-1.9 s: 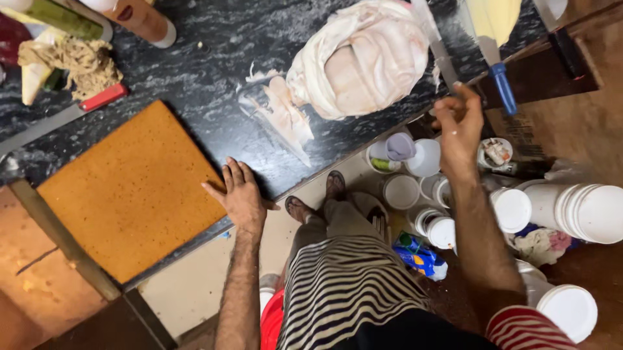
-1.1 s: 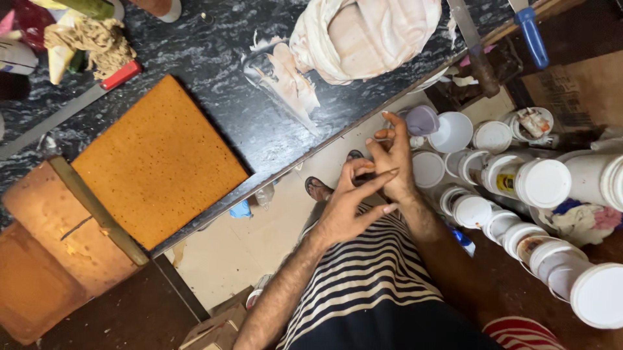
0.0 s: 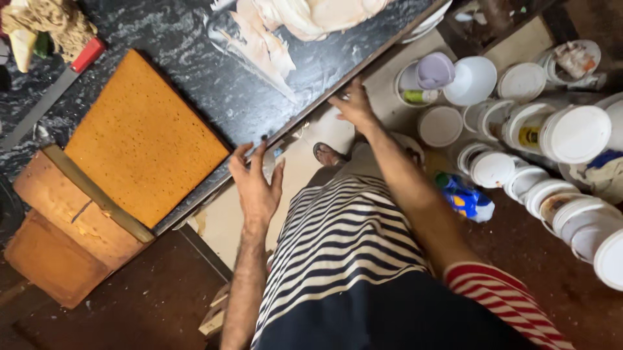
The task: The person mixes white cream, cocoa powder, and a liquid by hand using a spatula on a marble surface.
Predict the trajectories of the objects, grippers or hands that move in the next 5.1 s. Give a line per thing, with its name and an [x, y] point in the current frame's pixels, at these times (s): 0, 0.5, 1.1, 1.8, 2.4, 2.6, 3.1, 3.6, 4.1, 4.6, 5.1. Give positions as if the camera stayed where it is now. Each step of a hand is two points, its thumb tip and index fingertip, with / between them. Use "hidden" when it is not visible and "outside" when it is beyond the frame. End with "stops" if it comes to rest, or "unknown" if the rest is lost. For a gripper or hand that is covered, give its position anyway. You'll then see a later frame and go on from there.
cocoa powder packet: hidden [348, 93] [379, 50] outside outside outside outside outside outside [299, 76] [204, 114]
left hand: [283, 163]/[264, 142] [292, 159]/[282, 142] [380, 88]/[385, 49] outside outside outside [377, 6]/outside [373, 17]/[388, 1] [308, 28]/[354, 8] [228, 64]/[278, 45] [85, 120]/[98, 104]
right hand: [330, 99]/[347, 78] [360, 98]/[361, 96] outside outside outside outside outside outside outside [306, 116]/[310, 73] [232, 126]/[238, 125]

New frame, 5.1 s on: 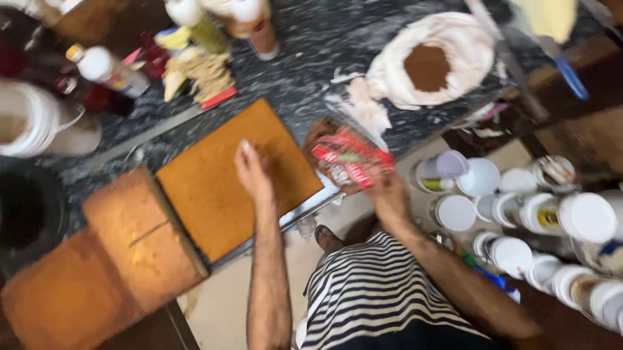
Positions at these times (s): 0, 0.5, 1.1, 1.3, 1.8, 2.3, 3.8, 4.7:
cocoa powder packet: [347, 157] [365, 176] [442, 159] [425, 150] hidden hidden hidden hidden
long spatula with brown wooden handle: [508, 58] [508, 58] [508, 58] [508, 58] [508, 58] [508, 58] [508, 58] [497, 34]
white-capped bottle with orange-brown label: [257, 27] [257, 27] [257, 27] [257, 27] [257, 27] [224, 7] [188, 60] [188, 60]
white plastic tub of yellow liquid: [226, 12] [226, 12] [226, 12] [226, 12] [226, 12] [226, 12] [241, 14] outside
left hand: [253, 148]/[255, 139] [294, 169]/[286, 160] [374, 187]/[368, 178] [374, 187]/[367, 179] [286, 130]/[275, 125] [249, 26]/[221, 25] [230, 21]/[227, 38] outside
right hand: [377, 169]/[371, 170] [400, 181]/[385, 175] [461, 163]/[446, 157] [425, 143]/[414, 138] [410, 176]/[406, 171] [407, 172]/[409, 167] [431, 212]/[433, 197] [503, 100]/[511, 70]

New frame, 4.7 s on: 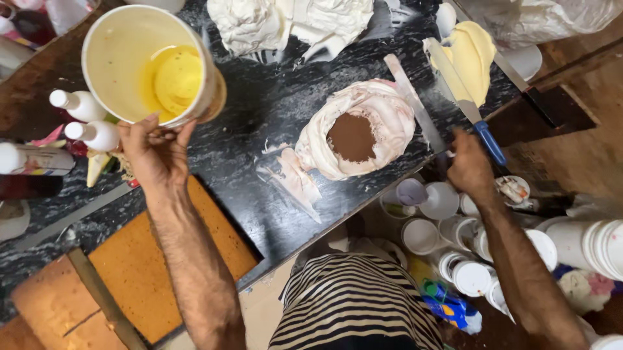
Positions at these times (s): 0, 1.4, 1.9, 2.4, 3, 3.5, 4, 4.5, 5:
long spatula with brown wooden handle: [425, 122] [404, 184] [418, 192] [422, 195] [418, 189] [387, 187] [371, 190] [373, 163] [408, 162]
white plastic tub of yellow liquid: [154, 68] [340, 122] [344, 116] [348, 116] [348, 114] [186, 98] [142, 95] [115, 103] [115, 103]
left hand: [151, 115]/[138, 98] [321, 154]/[298, 146] [329, 147]/[305, 143] [331, 146]/[308, 140] [317, 143]/[296, 136] [182, 126]/[171, 122] [144, 106]/[144, 109] [264, 223]/[236, 202] [282, 259]/[253, 218]
right hand: [451, 158]/[457, 129] [426, 212]/[414, 188] [442, 224]/[427, 200] [437, 220]/[431, 200] [430, 213]/[421, 194] [400, 212]/[390, 190] [380, 209]/[369, 188] [379, 186]/[375, 166] [407, 183]/[389, 161]

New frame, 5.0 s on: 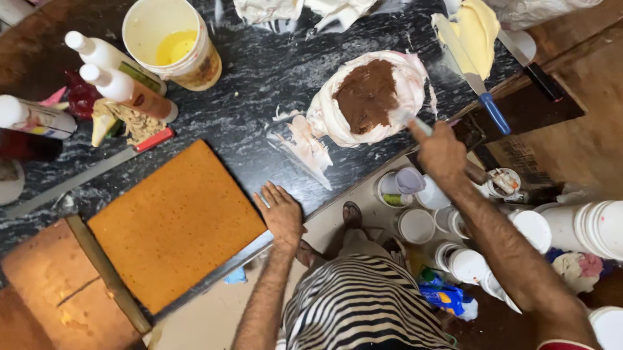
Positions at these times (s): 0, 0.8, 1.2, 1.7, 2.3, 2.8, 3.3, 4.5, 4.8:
long spatula with brown wooden handle: [426, 130] [427, 117] [402, 135] [389, 127] [374, 147] [424, 111] [384, 127] [428, 107] [431, 100]
left hand: [302, 228]/[275, 185] [299, 206]/[278, 174] [303, 212]/[279, 175] [307, 215]/[280, 172] stops
right hand: [427, 148]/[409, 128] [420, 131]/[412, 113] [404, 148]/[391, 125] [387, 140]/[384, 123] [374, 155]/[378, 138] [420, 131]/[416, 118] [390, 147]/[383, 127] [429, 121]/[426, 107] [432, 118]/[426, 102]

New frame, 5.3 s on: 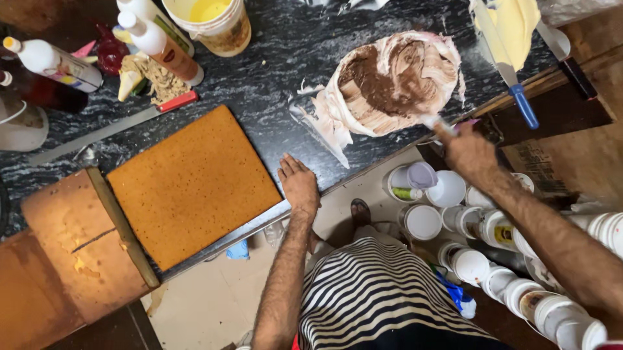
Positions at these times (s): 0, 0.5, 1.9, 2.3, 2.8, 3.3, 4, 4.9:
long spatula with brown wooden handle: [444, 130] [429, 135] [413, 127] [406, 117] [394, 132] [363, 148] [355, 120] [415, 124]
left hand: [309, 194]/[295, 160] [306, 171]/[297, 158] [303, 173]/[292, 159] [305, 173]/[293, 159] [305, 175]/[293, 160] [307, 175]/[296, 165] [313, 179]/[305, 165] [306, 173]/[295, 159]
right hand: [444, 147]/[433, 123] [423, 149]/[411, 129] [427, 151]/[424, 130] [411, 135]/[408, 121] [400, 148]/[399, 140] [370, 168]/[370, 152] [353, 139]/[355, 118] [424, 144]/[420, 124]

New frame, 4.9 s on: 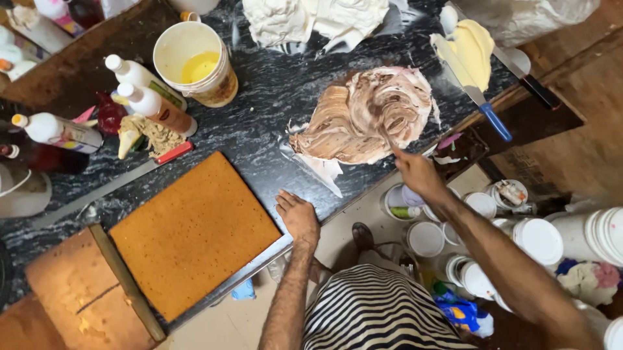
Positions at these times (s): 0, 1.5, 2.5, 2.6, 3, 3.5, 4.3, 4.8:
long spatula with brown wooden handle: [393, 146] [406, 134] [372, 164] [378, 180] [446, 131] [423, 120] [378, 147] [357, 126]
left hand: [300, 205]/[288, 193] [301, 205]/[289, 194] [303, 207]/[290, 194] [304, 212]/[289, 193] [309, 230]/[290, 197] [302, 213]/[288, 194] [299, 206]/[288, 194] [298, 204]/[287, 191]
right hand: [405, 163]/[398, 146] [407, 153]/[400, 139] [381, 181]/[373, 169] [394, 193]/[384, 179] [448, 148]/[444, 145] [420, 130]/[416, 121] [393, 155]/[385, 146] [364, 133]/[365, 136]

